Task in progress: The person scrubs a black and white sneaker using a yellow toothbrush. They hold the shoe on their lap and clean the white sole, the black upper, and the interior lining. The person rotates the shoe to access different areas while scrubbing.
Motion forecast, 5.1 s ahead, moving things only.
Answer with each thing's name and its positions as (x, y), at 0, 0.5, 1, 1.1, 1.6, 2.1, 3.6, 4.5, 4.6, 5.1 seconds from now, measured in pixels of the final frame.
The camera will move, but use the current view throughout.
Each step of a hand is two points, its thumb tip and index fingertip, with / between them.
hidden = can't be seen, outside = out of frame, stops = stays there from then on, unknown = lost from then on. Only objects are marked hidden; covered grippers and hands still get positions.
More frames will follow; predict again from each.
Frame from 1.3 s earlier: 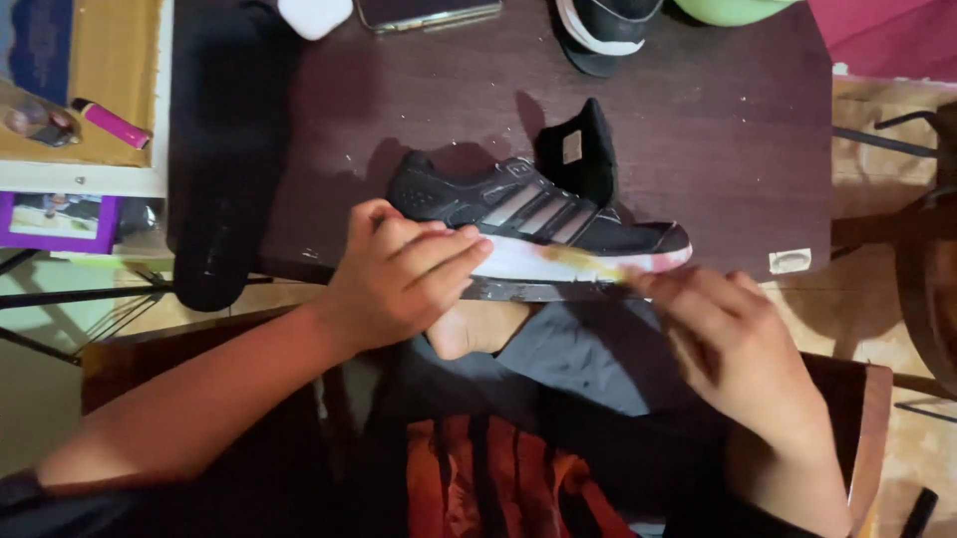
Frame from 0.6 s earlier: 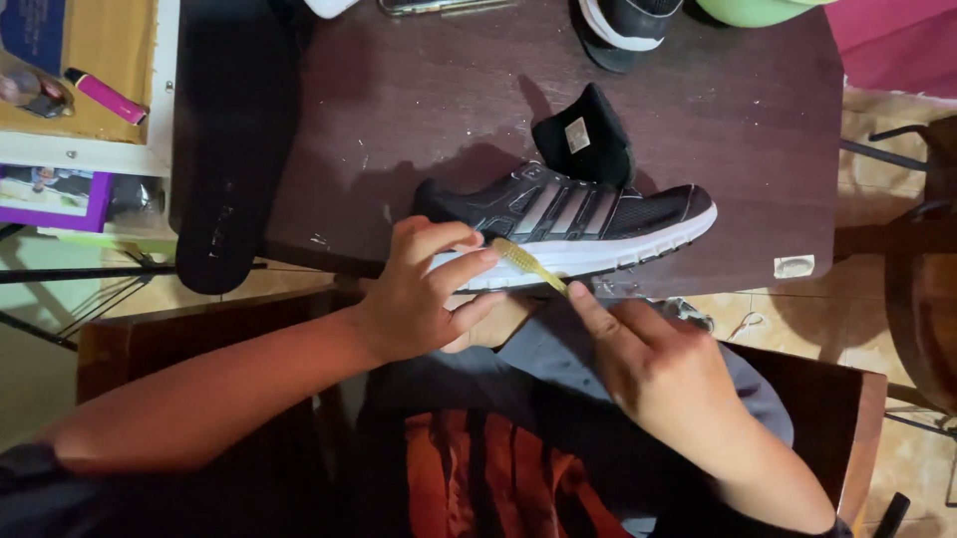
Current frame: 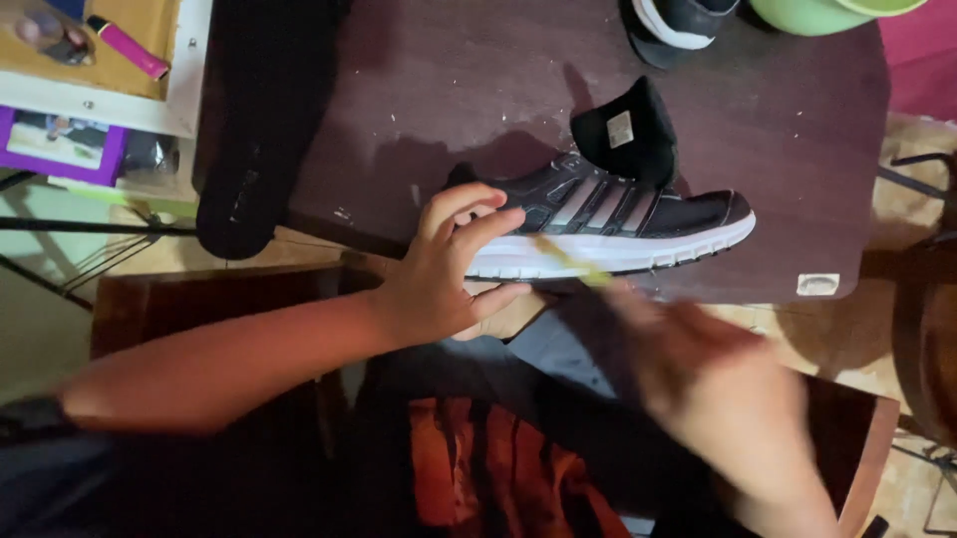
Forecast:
black and white sneaker: (598, 217) (601, 215) (602, 215) (600, 216) (601, 254) (594, 255) (597, 269) (611, 292) (607, 293) (599, 306)
yellow toothbrush: (601, 279) (537, 290) (698, 270) (738, 265) (657, 300) (695, 301) (797, 292) (784, 296) (824, 269) (758, 263)
left hand: (529, 286)/(514, 217) (512, 292)/(498, 208) (521, 284)/(525, 249) (522, 284)/(527, 255) (524, 315)/(518, 318) (521, 315)/(522, 321) (539, 345)/(570, 327) (545, 367)/(581, 348) (544, 371)/(580, 351) (537, 386)/(573, 365)
right hand: (647, 335)/(618, 282) (598, 346)/(567, 288) (731, 326)/(703, 285) (758, 327)/(729, 281) (714, 344)/(682, 301) (751, 358)/(727, 314) (804, 308)/(815, 323) (801, 315)/(845, 312) (835, 282)/(861, 282) (753, 269)/(793, 246)

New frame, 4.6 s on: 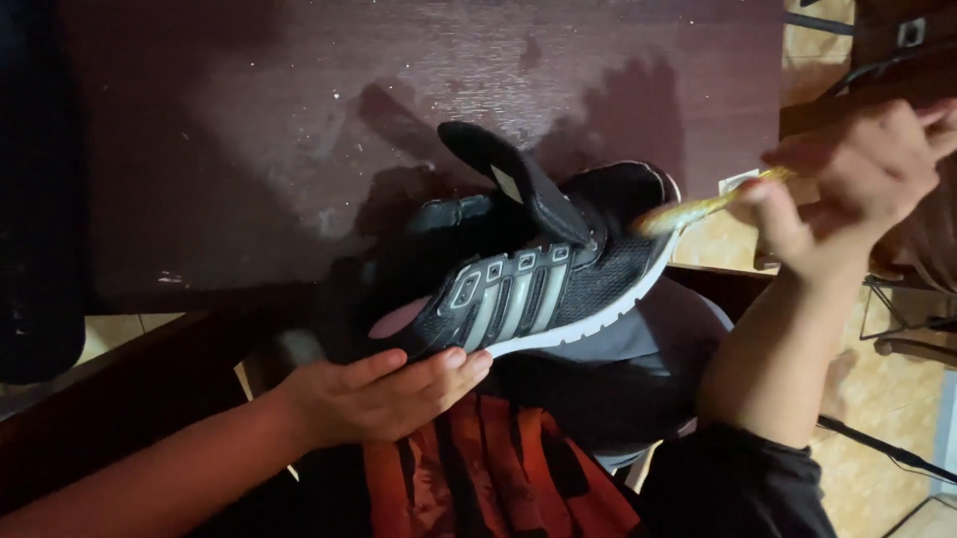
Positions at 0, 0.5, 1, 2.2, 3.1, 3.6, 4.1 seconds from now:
black and white sneaker: (508, 287) (507, 296) (511, 291) (496, 268) (506, 260) (489, 286) (479, 220)
yellow toothbrush: (733, 196) (661, 212) (694, 215) (702, 168) (678, 166) (592, 246) (748, 221)
left hand: (459, 395)/(491, 363) (461, 405)/(492, 374) (456, 400)/(488, 371) (452, 368)/(477, 365) (425, 378)/(426, 293) (373, 288)/(354, 202) (291, 409)/(208, 373)
right hand: (744, 214)/(772, 199) (656, 224)/(696, 182) (713, 173)/(724, 191) (720, 133)/(709, 167) (704, 164)/(670, 153) (594, 336)/(580, 222) (701, 238)/(693, 192)

